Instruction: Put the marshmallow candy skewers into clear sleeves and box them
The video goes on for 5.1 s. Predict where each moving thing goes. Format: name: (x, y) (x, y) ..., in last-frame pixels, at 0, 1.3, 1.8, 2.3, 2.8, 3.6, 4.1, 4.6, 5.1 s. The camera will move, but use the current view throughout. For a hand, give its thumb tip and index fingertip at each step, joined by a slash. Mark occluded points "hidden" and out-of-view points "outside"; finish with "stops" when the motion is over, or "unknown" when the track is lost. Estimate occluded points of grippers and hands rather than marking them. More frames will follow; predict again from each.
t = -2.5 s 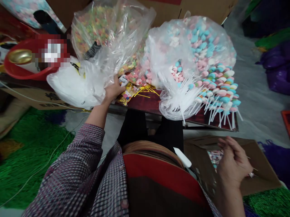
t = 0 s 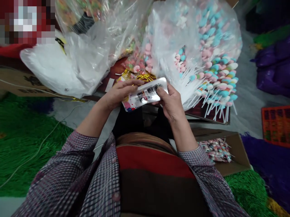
stack of printed clear sleeves: (146, 95) (146, 104) (140, 92) (142, 91) (147, 89) stops
printed clear sleeve: hidden hidden hidden hidden (154, 84) (166, 102) (174, 101) (169, 92) (158, 89)
left hand: (137, 87)/(142, 83) (145, 112)/(146, 102) (135, 100)/(140, 89) (145, 86)/(141, 85) (152, 82)/(151, 85) (168, 100)/(160, 103) (177, 96)/(165, 100) (167, 83)/(159, 92) (152, 75)/(151, 91)
right hand: (157, 87)/(155, 82) (159, 84)/(157, 86) (156, 102)/(149, 101) (150, 96)/(148, 89) (159, 86)/(159, 80) (171, 99)/(168, 104) (186, 94)/(182, 107) (210, 91)/(212, 93) (213, 112)/(207, 117)

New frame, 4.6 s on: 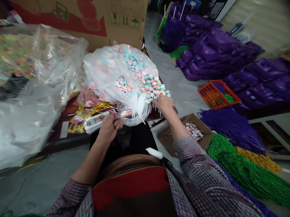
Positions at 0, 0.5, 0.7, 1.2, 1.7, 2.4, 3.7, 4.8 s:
printed clear sleeve: (121, 115) (112, 115) (113, 116) (118, 119) (122, 124) (122, 120) (122, 121) (98, 100)
pink-tipped marshmallow skewer: (158, 96) (148, 101) (140, 113) (141, 119) (145, 121) (144, 119) (142, 122) (121, 118)
left hand: (114, 110)/(115, 118) (101, 108)/(107, 120) (103, 108)/(107, 120) (108, 115)/(110, 121) (115, 116)/(113, 123) (114, 113)/(112, 122) (116, 112)/(115, 122) (113, 104)/(120, 107)
right hand: (154, 99)/(158, 99) (156, 115)/(156, 119) (153, 123)/(153, 127) (156, 123)/(156, 125) (158, 122)/(158, 123) (159, 123)/(158, 124) (160, 125)/(160, 127) (137, 128)/(135, 126)

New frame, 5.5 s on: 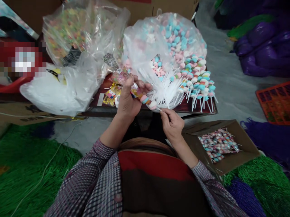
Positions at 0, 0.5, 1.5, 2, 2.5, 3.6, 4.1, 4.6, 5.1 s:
printed clear sleeve: (120, 74) (121, 70) (122, 85) (123, 85) (129, 90) (136, 90) (140, 88) (141, 87) (147, 88)
pink-tipped marshmallow skewer: (143, 98) (141, 96) (141, 99) (142, 100) (142, 99) (142, 97) (142, 92) (142, 88) (147, 88)
left hand: (131, 72)/(138, 78) (143, 80)/(146, 93) (134, 74)/(137, 84) (124, 70)/(137, 82) (135, 78)/(142, 91) (153, 90)/(149, 97) (140, 86)/(147, 84) (153, 99)/(155, 100) (154, 104)/(149, 111)
right hand: (160, 112)/(158, 112) (152, 112)/(150, 113) (157, 112)/(153, 117) (156, 112)/(155, 112) (158, 111)/(156, 112) (153, 113)/(150, 116) (153, 113)/(149, 117) (152, 109)/(149, 115) (153, 112)/(153, 104)

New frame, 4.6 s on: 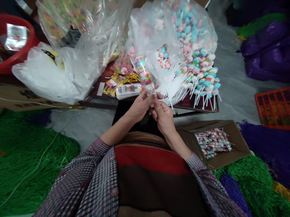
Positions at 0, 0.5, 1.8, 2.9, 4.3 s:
printed clear sleeve: (145, 76) (151, 79) (166, 92) (107, 65) (135, 67)
pink-tipped marshmallow skewer: (146, 78) (151, 79) (166, 92) (107, 66) (135, 68)
left hand: (157, 90)/(158, 92) (157, 97)/(150, 103) (160, 110)/(156, 119) (113, 77)/(116, 85) (133, 81)/(134, 89)
right hand: (155, 101)/(151, 108) (155, 105)/(155, 97) (171, 98)/(158, 91) (133, 77)/(134, 78) (140, 86)/(138, 90)

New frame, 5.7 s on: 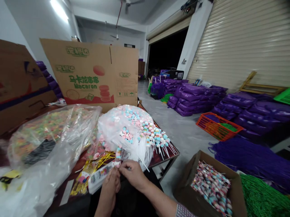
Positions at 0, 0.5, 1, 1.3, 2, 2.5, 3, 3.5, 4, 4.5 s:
printed clear sleeve: (119, 155) (121, 158) (115, 196) (109, 162) (195, 163) hidden hidden hidden hidden hidden
pink-tipped marshmallow skewer: (119, 156) (121, 158) (115, 196) (110, 164) (194, 161) hidden hidden hidden hidden hidden
gold twist tie: hidden hidden (118, 173) (117, 180) (194, 159) hidden hidden hidden hidden hidden
printed clear sleeve: hidden hidden hidden hidden hidden (112, 164) (121, 171) (127, 171) (128, 165) (121, 162)
left hand: (117, 166)/(118, 177) (119, 166)/(125, 159) (95, 164)/(116, 181) (107, 166)/(117, 171) (115, 167)/(114, 164) (108, 160)/(109, 163) (120, 167)/(121, 163) (122, 170)/(117, 182) (123, 166)/(123, 175) (116, 166)/(115, 167)
right hand: (120, 169)/(118, 173) (126, 170)/(126, 174) (122, 170)/(120, 175) (121, 175)/(120, 181) (195, 159)/(194, 157) (167, 158)/(164, 155) (121, 163)/(122, 167) (131, 164)/(130, 161) (133, 155)/(139, 167) (161, 141)/(162, 142)

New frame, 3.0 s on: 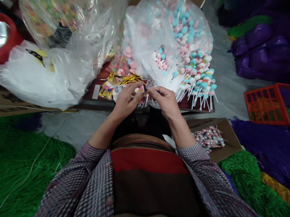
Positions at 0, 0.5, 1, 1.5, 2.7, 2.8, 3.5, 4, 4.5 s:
printed clear sleeve: (144, 95) (150, 98) (154, 93) (145, 87) (141, 91) (142, 92) (147, 100) (145, 87) (143, 79)
blue-tipped marshmallow skewer: hidden hidden hidden (211, 80) (172, 91) (173, 93) (160, 105) (159, 96) (152, 89)
left hand: (145, 92)/(145, 88) (145, 96)/(137, 103) (148, 92)/(144, 100) (139, 88)/(138, 90) (134, 91)/(136, 93) (135, 91)/(137, 94) (144, 93)/(142, 95) (146, 83)/(148, 80) (155, 87)/(155, 83)
right hand: (148, 88)/(146, 92) (157, 94)/(156, 91) (165, 85)/(165, 101) (207, 85)/(203, 88) (193, 99)/(190, 99) (194, 99)/(190, 100) (177, 107)/(175, 110) (173, 106)/(171, 105) (165, 105)/(160, 107)

